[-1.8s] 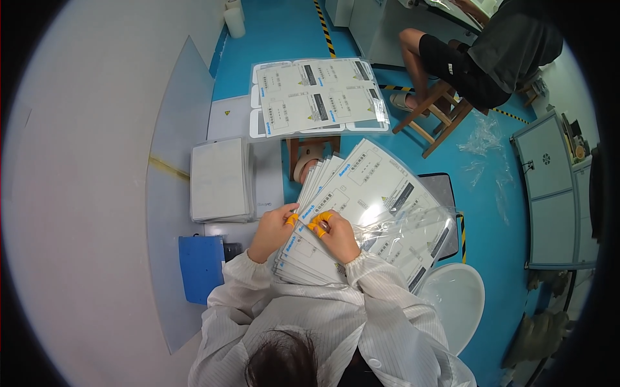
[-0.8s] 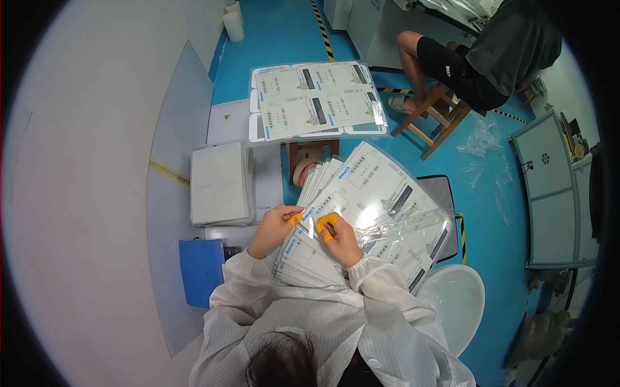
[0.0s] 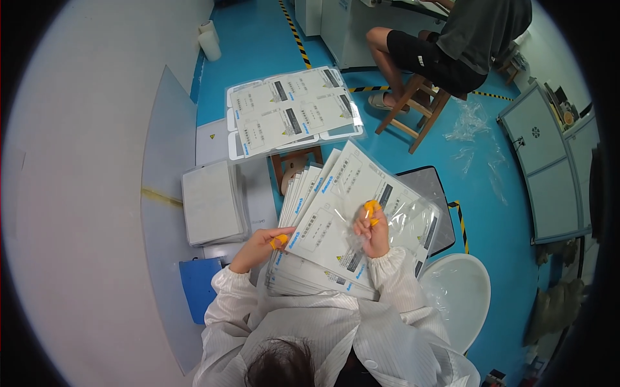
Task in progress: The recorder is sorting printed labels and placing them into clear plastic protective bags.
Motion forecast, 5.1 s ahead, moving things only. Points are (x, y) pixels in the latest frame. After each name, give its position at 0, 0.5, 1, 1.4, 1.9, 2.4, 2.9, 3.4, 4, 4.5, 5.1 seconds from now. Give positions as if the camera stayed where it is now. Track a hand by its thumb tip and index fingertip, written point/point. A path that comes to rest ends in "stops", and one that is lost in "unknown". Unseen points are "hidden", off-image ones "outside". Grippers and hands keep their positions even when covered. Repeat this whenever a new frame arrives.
printed label sheet: (360, 213) (340, 207) (292, 101) (294, 107) stops
printed label sheet: hidden (365, 221) (365, 221) (365, 221) (352, 216) (348, 219) (356, 220) (361, 218) stops
bunch of clear plastic film: (397, 223) (423, 222) (471, 232) (437, 241) (378, 224) (365, 232) (368, 244) (376, 246) (381, 233) (390, 234) (394, 241)
left hand: (285, 239)/(294, 229) (272, 180)/(276, 172) (237, 119)/(238, 114) (246, 124)/(243, 118) (279, 229)/(281, 220) (275, 240)/(280, 230) (284, 239)/(290, 228) (290, 239)/(297, 224) (282, 244)/(292, 230) (286, 248)/(296, 229) (305, 203)/(310, 194)
right hand: (369, 211)/(367, 209) (452, 211)/(448, 218) (521, 254)/(516, 255) (509, 237)/(502, 221) (309, 221)/(303, 221) (284, 258)/(288, 243) (294, 257)/(300, 245) (299, 256)/(302, 248) (339, 224)/(335, 221) (340, 219)/(344, 207) (329, 229)/(336, 220)

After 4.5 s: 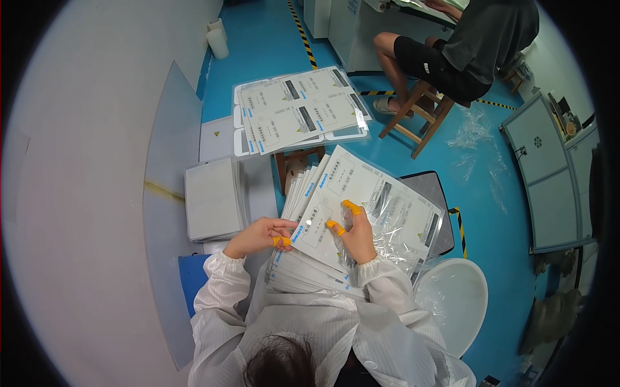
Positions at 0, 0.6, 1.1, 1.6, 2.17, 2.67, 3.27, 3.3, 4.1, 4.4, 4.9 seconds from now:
printed label sheet: (364, 217) (364, 220) (335, 198) (284, 118) (295, 116) stops
printed label sheet: hidden hidden (354, 271) (354, 271) (354, 271) (354, 271) (339, 254) (340, 253) (352, 245) (357, 242) (362, 235)
bunch of clear plastic film: (389, 237) (393, 245) (425, 216) (456, 251) (445, 288) (395, 257) (368, 245) (371, 242) (367, 241) (370, 239) (372, 238)
left hand: (288, 246)/(298, 228) (308, 203)/(313, 194) (264, 192)/(268, 184) (223, 149)/(223, 141) (234, 125)/(234, 121) (266, 194)/(271, 189) (276, 247)/(284, 240) (277, 248)/(285, 241) (282, 247)/(289, 240) (282, 242)/(288, 234) (287, 239)/(295, 230)
right hand: (342, 220)/(345, 208) (330, 229)/(337, 221) (450, 214)/(447, 210) (494, 271)/(492, 273) (505, 283)/(494, 271) (338, 245)/(333, 239) (289, 255)/(296, 247) (292, 251)/(300, 243) (298, 258)/(302, 250) (301, 251)/(304, 244) (304, 245)/(309, 237)

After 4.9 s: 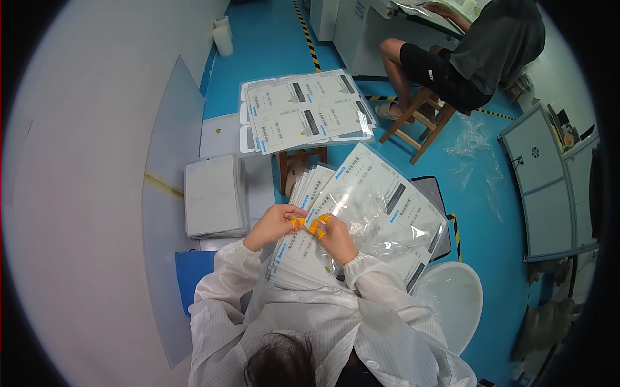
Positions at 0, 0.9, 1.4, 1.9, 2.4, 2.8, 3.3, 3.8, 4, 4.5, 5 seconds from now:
printed label sheet: (374, 216) (365, 216) (310, 156) (307, 144) (299, 128) (301, 144) (305, 159) stops
printed label sheet: hidden hidden (350, 254) (350, 254) (350, 254) (350, 254) (350, 254) (366, 246) (368, 245) (371, 249) (373, 249)
bunch of clear plastic film: (378, 226) (375, 232) (438, 221) (472, 245) (471, 311) (479, 335) (414, 299) (410, 299) (410, 295) (413, 294) (401, 294)
stack of printed label sheets: (344, 236) (344, 236) (344, 236) (344, 236) (344, 236) (344, 236) (344, 236) (359, 280) stops
left hand: (298, 225)/(306, 217) (305, 222)/(314, 211) (228, 167)/(232, 157) (228, 167)/(231, 156) (238, 171)/(237, 160) (230, 163)/(231, 154) (272, 277)/(275, 263) (291, 306)/(292, 291) (294, 305)/(296, 292) (297, 301)/(302, 290) (308, 294)/(314, 281)
right hand: (313, 231)/(318, 225) (360, 216)/(359, 216) (483, 232)/(478, 234) (499, 286)/(499, 284) (511, 327)/(508, 325) (526, 339)/(525, 333) (343, 313)/(344, 308) (354, 282)/(354, 279) (357, 281)/(357, 277) (361, 276)/(362, 271) (324, 305)/(330, 294)

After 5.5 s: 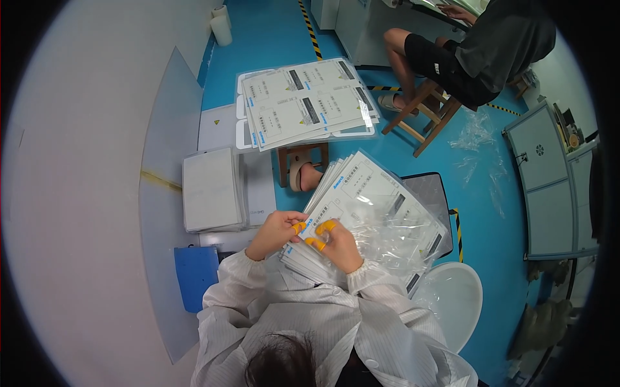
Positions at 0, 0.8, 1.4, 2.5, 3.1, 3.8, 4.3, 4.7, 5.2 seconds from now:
printed label sheet: (374, 221) (377, 219) (372, 215) (302, 190) (290, 134) (297, 121) (300, 117) stops
bunch of clear plastic film: (389, 237) (386, 234) (392, 230) (450, 244) (453, 270) (463, 302) (427, 271) (409, 263) (376, 267)
stack of printed label sheets: (359, 230) (359, 230) (359, 230) (359, 230) (359, 230) (359, 230) (357, 250) (360, 257) (362, 255)
left hand: (303, 228)/(309, 221) (306, 231)/(314, 214) (290, 233)/(304, 217) (220, 197)/(227, 193) (217, 171)/(221, 161) (225, 144)/(223, 136) (293, 259)/(297, 254) (286, 268)/(291, 263) (289, 268)/(295, 257)
right hand: (314, 241)/(324, 231) (319, 238)/(321, 232) (388, 206)/(381, 204) (499, 248)/(495, 250) (504, 289)/(501, 284) (520, 297)/(515, 288) (357, 261)/(353, 256) (327, 273)/(323, 268) (292, 302)/(300, 285)

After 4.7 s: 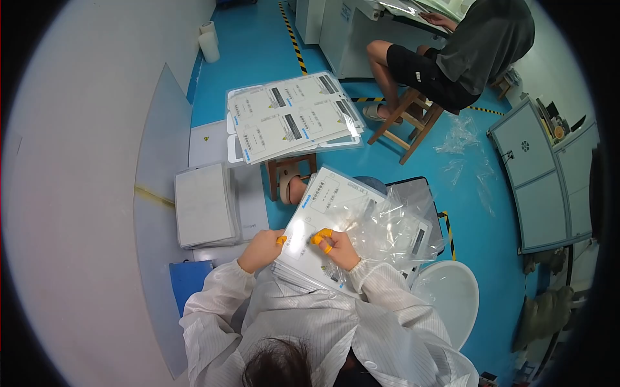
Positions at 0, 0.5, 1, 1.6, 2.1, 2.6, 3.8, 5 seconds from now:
printed label sheet: (353, 234) (352, 229) (354, 225) (354, 220) (356, 217) (358, 213) (344, 207) (289, 127)
bunch of clear plastic film: (389, 230) (361, 235) (366, 227) (358, 227) (367, 221) (377, 222) (371, 208) (440, 263)
stack of printed label sheets: (349, 240) (347, 227) stops
left hand: (282, 240)/(286, 237) (285, 237)/(290, 228) (287, 232)/(291, 224) (290, 224)/(294, 218) (292, 220)/(295, 214) (289, 221)/(296, 214) (291, 204)/(301, 197) (234, 144)/(232, 140)
right hand: (318, 242)/(315, 240) (288, 270)/(295, 256) (298, 250)/(302, 241) (300, 249)/(301, 240) (305, 241)/(304, 237) (324, 220)/(322, 217) (335, 205)/(332, 208) (493, 266)/(483, 252)

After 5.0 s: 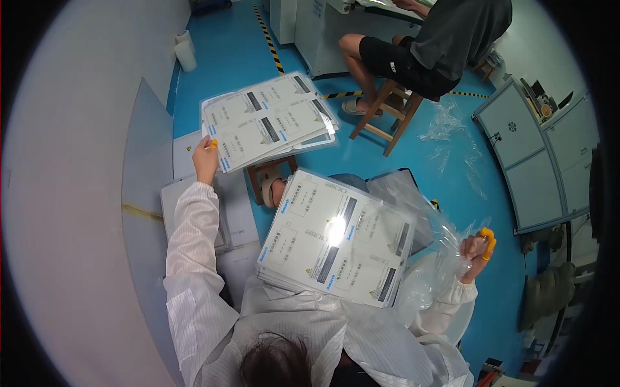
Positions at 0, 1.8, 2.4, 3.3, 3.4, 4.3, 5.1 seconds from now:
printed label sheet: (337, 237) (334, 226) (336, 224) (335, 223) (337, 223) (326, 223) (322, 208)
bunch of clear plastic film: (436, 247) (340, 227) (342, 226) (341, 223) (347, 224) (364, 215) (420, 297)
left hand: (211, 144)/(208, 140) (268, 243)/(273, 230) (268, 240)/(273, 227) (269, 236)/(275, 225) (268, 234)/(276, 224) (270, 231)/(279, 222) (256, 209)/(262, 201)
right hand: (492, 244)/(480, 231) (272, 269)/(276, 257) (276, 259)/(280, 251) (283, 256)/(280, 250) (292, 245)/(288, 239) (332, 209)/(331, 208) (403, 283)/(407, 278)

